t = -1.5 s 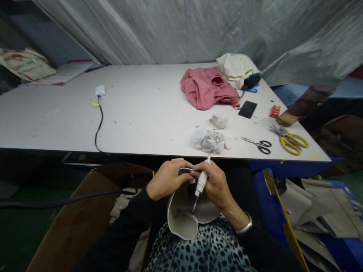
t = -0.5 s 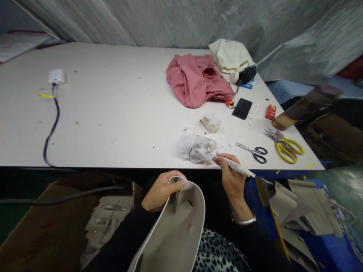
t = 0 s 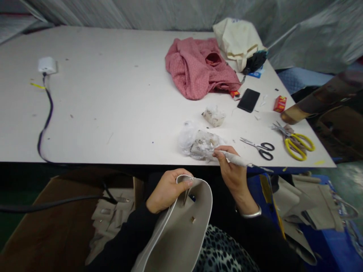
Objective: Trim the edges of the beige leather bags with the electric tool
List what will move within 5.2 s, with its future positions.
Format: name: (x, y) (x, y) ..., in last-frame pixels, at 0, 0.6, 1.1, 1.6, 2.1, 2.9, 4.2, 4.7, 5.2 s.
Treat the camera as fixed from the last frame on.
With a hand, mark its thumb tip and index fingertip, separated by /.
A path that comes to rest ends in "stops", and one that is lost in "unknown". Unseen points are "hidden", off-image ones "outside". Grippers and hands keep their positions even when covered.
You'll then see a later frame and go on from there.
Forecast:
beige leather bag: (179, 227) (176, 236) (176, 239) (179, 241) (178, 240) (178, 249) (172, 262) (126, 239) (146, 239)
white wrapped pen-shaped tool: (234, 159) (213, 159) (233, 153) (236, 175) (229, 173) (236, 226) (230, 219) (249, 244) (196, 242)
left hand: (196, 182)/(193, 182) (195, 184)/(191, 183) (195, 184)/(189, 182) (197, 189)/(192, 184) (197, 190)/(192, 185) (198, 194)/(192, 190) (193, 200)/(188, 200) (78, 196)/(70, 198) (99, 232)/(98, 236)
right hand: (216, 151)/(215, 152) (201, 151)/(207, 156) (217, 147)/(215, 149) (215, 171)/(210, 179) (208, 173)/(205, 181) (204, 210)/(203, 208) (214, 200)/(213, 198) (227, 221)/(227, 213) (178, 240)/(184, 224)

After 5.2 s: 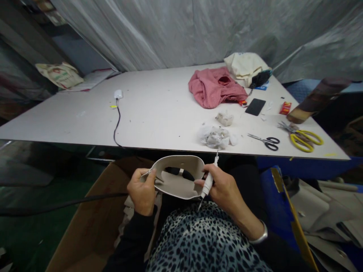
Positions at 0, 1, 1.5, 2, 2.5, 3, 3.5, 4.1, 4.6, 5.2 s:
beige leather bag: (179, 178) (179, 175) (178, 182) (167, 204) (176, 198) (190, 183) (193, 181) (193, 187) (195, 191) (198, 190)
white wrapped pen-shaped tool: (209, 182) (205, 180) (210, 175) (211, 179) (211, 168) (242, 146) (233, 141) (231, 137) (237, 150) (230, 147)
left hand: (154, 169)/(153, 173) (160, 173)/(157, 180) (143, 177)/(148, 188) (156, 162)/(165, 152) (201, 167)/(202, 165) (206, 154)/(205, 157) (209, 157)/(208, 159) (209, 160)/(209, 161) (212, 163)/(212, 164) (215, 166)/(212, 167)
right hand: (197, 180)/(201, 172) (200, 179)/(201, 176) (199, 173)/(205, 171) (193, 174)/(201, 172) (203, 161)/(206, 162) (228, 139)/(228, 139) (222, 136)/(221, 137) (221, 132)/(221, 135) (222, 149)/(219, 155) (219, 148)/(218, 159)

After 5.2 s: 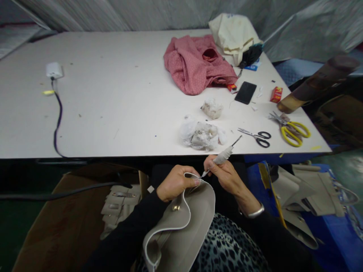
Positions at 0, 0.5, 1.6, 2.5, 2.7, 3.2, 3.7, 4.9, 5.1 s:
beige leather bag: (183, 224) (178, 215) (171, 179) (174, 180) (175, 178) (174, 179) (175, 185) (180, 195) (183, 197)
white wrapped pen-shaped tool: (222, 157) (238, 148) (228, 142) (222, 149) (220, 150) (220, 147) (221, 148) (244, 151) (238, 152)
left hand: (203, 184)/(200, 183) (197, 176)/(194, 177) (177, 159)/(172, 163) (178, 159)/(175, 163) (177, 159)/(174, 164) (179, 160)/(175, 164) (180, 161)/(176, 164) (187, 166)/(182, 168) (190, 169)/(185, 171)
right hand: (208, 161)/(206, 173) (221, 145)/(214, 150) (220, 137)/(223, 132) (215, 145)/(215, 139) (214, 145)/(214, 139) (215, 142)/(213, 139) (214, 143)/(214, 139) (225, 140)/(223, 136) (219, 142)/(217, 141)

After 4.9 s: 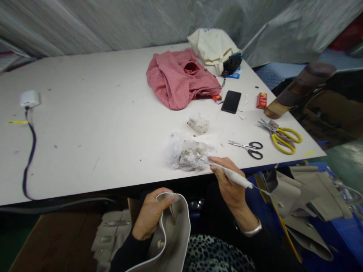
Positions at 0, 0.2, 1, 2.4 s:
beige leather bag: (170, 236) (174, 238) (161, 265) outside
white wrapped pen-shaped tool: (235, 178) (230, 176) (221, 175) (221, 242)
left hand: (177, 196)/(172, 197) (181, 199)/(176, 199) (181, 203)/(177, 202) (185, 215)/(182, 211)
right hand: (214, 165)/(210, 160) (208, 166)/(206, 164) (200, 168)/(200, 167) (191, 232)/(191, 230)

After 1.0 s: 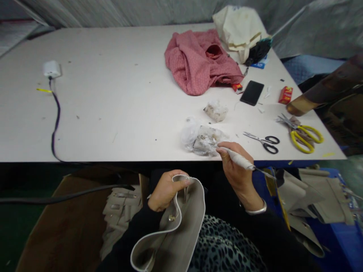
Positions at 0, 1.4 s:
beige leather bag: (173, 227) (180, 244)
white wrapped pen-shaped tool: (238, 159) (231, 215)
left hand: (193, 180)/(188, 180) (197, 191)/(193, 188)
right hand: (218, 150)/(216, 150) (204, 203)/(202, 203)

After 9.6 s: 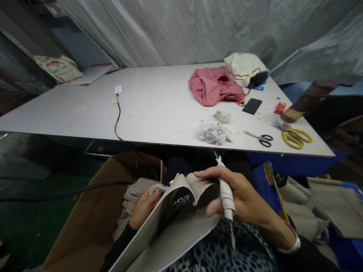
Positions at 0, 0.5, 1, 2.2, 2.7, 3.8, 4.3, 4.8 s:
beige leather bag: (170, 223) (167, 224) (181, 215) (199, 168) (200, 163) (199, 171) (201, 170) (199, 167)
white wrapped pen-shaped tool: (226, 195) (208, 193) (225, 189) (245, 146) (236, 138) (237, 138) (229, 136) (241, 130)
right hand: (202, 211)/(199, 177) (199, 194)/(199, 187) (200, 186)/(203, 182) (231, 136)/(228, 137) (223, 132)/(222, 133) (222, 137)/(219, 144) (218, 137)/(216, 146) (230, 129)/(224, 136)

